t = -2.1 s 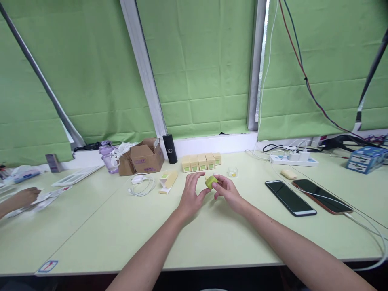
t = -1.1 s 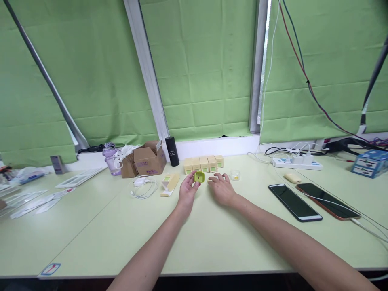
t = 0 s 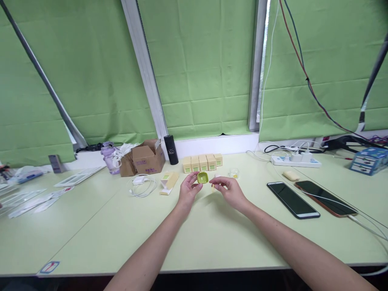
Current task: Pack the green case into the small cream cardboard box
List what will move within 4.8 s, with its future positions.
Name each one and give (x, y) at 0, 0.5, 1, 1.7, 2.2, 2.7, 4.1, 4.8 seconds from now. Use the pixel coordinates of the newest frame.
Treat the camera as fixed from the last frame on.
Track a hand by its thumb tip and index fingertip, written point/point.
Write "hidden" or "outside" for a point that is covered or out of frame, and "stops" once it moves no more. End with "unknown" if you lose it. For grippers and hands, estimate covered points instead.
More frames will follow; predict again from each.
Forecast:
green case: (203, 178) (206, 180) (207, 180) (210, 182) stops
small yellowish loop piece: (212, 185) (218, 177) (217, 177) (214, 182) (213, 184) hidden hidden hidden
left hand: (204, 183)/(199, 172) (207, 184)/(203, 174) (208, 186)/(204, 176) (211, 189)/(207, 177) (213, 191)/(209, 179) (212, 193)/(209, 180) (211, 191)/(208, 179) (207, 186)/(208, 187)
right hand: (214, 184)/(210, 184) (220, 174)/(217, 178) (219, 174)/(217, 177) (216, 183)/(213, 181) (218, 184)/(212, 184) (217, 184)/(213, 187) (216, 191)/(207, 177) (215, 189)/(209, 179)

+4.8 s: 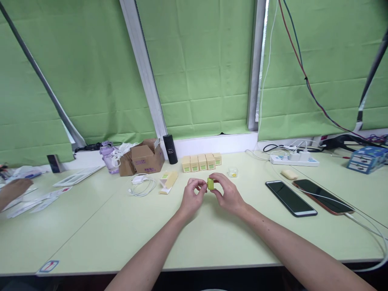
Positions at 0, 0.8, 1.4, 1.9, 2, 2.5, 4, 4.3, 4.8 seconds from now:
left hand: (206, 185)/(207, 187) (207, 185)/(206, 189) (205, 184)/(205, 188) (205, 184)/(205, 189) (205, 184)/(205, 189) (205, 184)/(205, 189) (209, 189)/(208, 176) stops

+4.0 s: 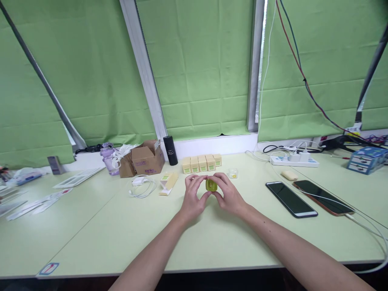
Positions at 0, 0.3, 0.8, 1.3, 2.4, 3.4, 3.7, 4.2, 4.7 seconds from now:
green case: (211, 185) (210, 183) (210, 184) (209, 183) (209, 183) (210, 183) (209, 186) (205, 183) (202, 181)
small yellowish loop piece: hidden (210, 183) hidden hidden hidden (211, 187) (210, 187) (202, 184) hidden
left hand: (209, 191)/(208, 177) (208, 188)/(207, 178) (208, 189)/(207, 178) (207, 189)/(207, 178) (207, 188)/(207, 178) (204, 188)/(205, 176) (206, 191)/(211, 180) (206, 189)/(205, 179) (206, 187)/(200, 176)
right hand: (215, 191)/(207, 178) (215, 189)/(210, 181) (215, 189)/(207, 185) (215, 189)/(206, 184) (215, 188)/(206, 186) (215, 181)/(213, 182) (214, 183)/(212, 186) (223, 179)/(220, 177) (220, 179)/(217, 175)

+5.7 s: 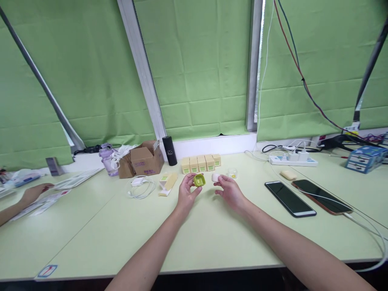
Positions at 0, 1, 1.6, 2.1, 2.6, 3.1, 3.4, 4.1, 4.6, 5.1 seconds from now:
green case: (199, 180) (202, 182) (203, 182) (205, 184) (206, 185) (207, 186) (207, 186) (207, 182) stops
white rounded insert: (215, 177) (216, 180) (213, 180) (212, 183) (212, 185) (212, 185) (211, 185) (212, 182) (210, 183) (209, 185)
left hand: (204, 186)/(197, 176) (206, 188)/(200, 178) (205, 189)/(202, 178) (206, 192)/(205, 179) (208, 193)/(206, 180) (209, 193)/(207, 180) (210, 194)/(206, 182) (207, 187)/(206, 174) (207, 188)/(205, 174) (208, 184)/(208, 175)
right hand: (218, 177)/(216, 178) (214, 184)/(215, 177) (214, 181)/(214, 177) (211, 184)/(211, 182) (211, 185)/(211, 184) (210, 183)/(211, 184) (210, 182)/(210, 184) (210, 181)/(210, 178) (208, 183)/(210, 183) (209, 190)/(205, 180)

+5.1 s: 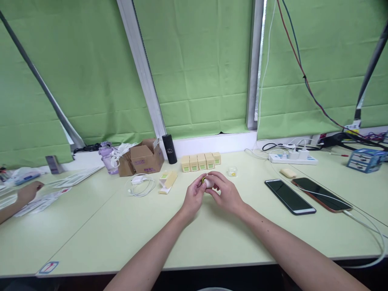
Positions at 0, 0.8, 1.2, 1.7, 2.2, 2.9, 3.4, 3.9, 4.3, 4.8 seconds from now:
white rounded insert: (208, 184) (208, 184) (207, 184) (206, 185) (206, 184) (206, 183) (209, 175) (209, 174) hidden hidden
right hand: (209, 188)/(205, 178) (209, 187)/(204, 182) (209, 187)/(203, 181) (212, 190)/(202, 181) (213, 189)/(204, 182) (213, 188)/(207, 176) (212, 180)/(213, 170) (212, 175)/(213, 175) (211, 176)/(211, 179) (213, 176)/(211, 180)

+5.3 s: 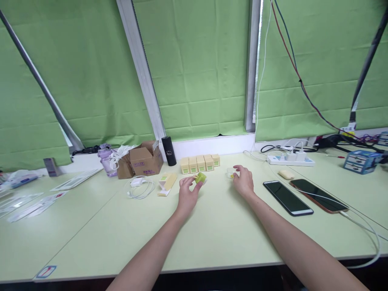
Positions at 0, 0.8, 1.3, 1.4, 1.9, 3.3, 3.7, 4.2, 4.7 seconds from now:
clear plastic cover with yellow sticker: (230, 173) (231, 175) (218, 176) (217, 175) (214, 179) (208, 185) stops
left hand: (201, 181)/(199, 179) (197, 177)/(200, 181) (194, 176)/(199, 178) (194, 176)/(199, 178) (193, 176)/(198, 179) (198, 177)/(201, 180) (201, 180)/(202, 182) (202, 182)/(202, 182) (203, 184)/(202, 182)
right hand: (236, 174)/(233, 168) (234, 178)/(232, 177) (222, 173)/(221, 170) (223, 172)/(220, 171) (217, 177)/(217, 173) (210, 186)/(208, 178) (209, 189)/(206, 181) (209, 190)/(206, 182) (206, 192)/(206, 180)

